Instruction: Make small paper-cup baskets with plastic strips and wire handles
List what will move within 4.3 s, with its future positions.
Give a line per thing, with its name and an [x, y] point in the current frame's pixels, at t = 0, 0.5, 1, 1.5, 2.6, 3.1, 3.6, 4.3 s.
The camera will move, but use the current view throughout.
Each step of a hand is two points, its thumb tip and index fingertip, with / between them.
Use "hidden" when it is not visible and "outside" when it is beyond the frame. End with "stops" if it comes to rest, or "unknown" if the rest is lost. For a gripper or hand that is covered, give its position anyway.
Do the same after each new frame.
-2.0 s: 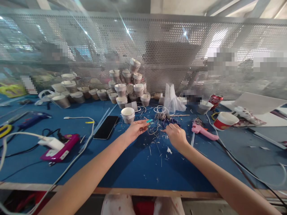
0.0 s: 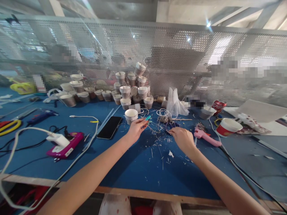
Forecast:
left hand: [147, 120]/[146, 120] [147, 120]/[146, 120] [147, 120]/[146, 120] [149, 121]/[147, 121] [151, 124]/[150, 123] [150, 126]/[149, 126] stops
right hand: [171, 131]/[170, 134] [173, 132]/[174, 135] [172, 130]/[172, 132] [171, 131]/[173, 132] [157, 128]/[156, 121] [141, 126]/[139, 122] [142, 126]/[140, 123] [145, 126]/[142, 123]

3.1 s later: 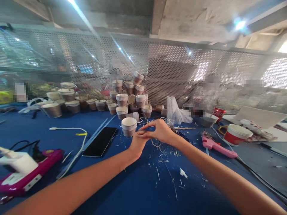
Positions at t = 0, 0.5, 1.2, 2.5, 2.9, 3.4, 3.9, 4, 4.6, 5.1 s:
small teal plastic piece: hidden hidden hidden hidden hidden [154, 132] [151, 127] stops
left hand: [154, 136]/[152, 136] [155, 137]/[153, 137] [154, 136]/[153, 136] [157, 137]/[156, 135] [156, 135]/[154, 136] [155, 134]/[154, 132] [152, 129]/[150, 129] stops
right hand: [143, 136]/[141, 131] [145, 136]/[142, 132] [147, 136]/[144, 133] [146, 137]/[142, 133] [147, 137]/[141, 127] [156, 119]/[154, 118] [188, 137]/[184, 140] [188, 137]/[184, 140] [185, 138]/[183, 140] [186, 139]/[188, 142]

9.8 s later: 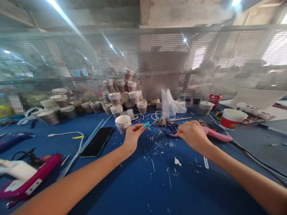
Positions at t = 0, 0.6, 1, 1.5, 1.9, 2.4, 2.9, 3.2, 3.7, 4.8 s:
right hand: [176, 133]/[180, 136] [178, 131]/[178, 134] [178, 130]/[175, 132] [176, 131]/[180, 136] [178, 129]/[176, 133] [178, 128]/[182, 134] [179, 130]/[177, 134] [180, 130]/[180, 135] [177, 131]/[175, 134] [176, 134]/[179, 136]

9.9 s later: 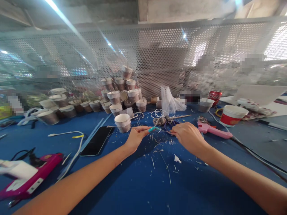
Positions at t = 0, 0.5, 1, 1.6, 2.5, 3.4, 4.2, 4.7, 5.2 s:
small teal plastic piece: [152, 128] [151, 128] [152, 129] [151, 129] [152, 129] [151, 127] [147, 124] [145, 122] [144, 122]
left hand: [152, 130]/[153, 128] [152, 129]/[152, 129] [152, 130]/[154, 128] [152, 129]/[153, 128] [152, 129]/[154, 128] [152, 128]/[154, 128] [150, 126]/[156, 128] [147, 124]/[153, 124] [147, 124]/[152, 126]
right hand: [174, 132]/[174, 136] [173, 133]/[172, 137] [171, 133]/[176, 137] [173, 133]/[176, 138] [175, 132]/[177, 138] [171, 132]/[173, 136] [170, 132]/[173, 135] [196, 124]/[200, 118] [211, 133]/[210, 125]

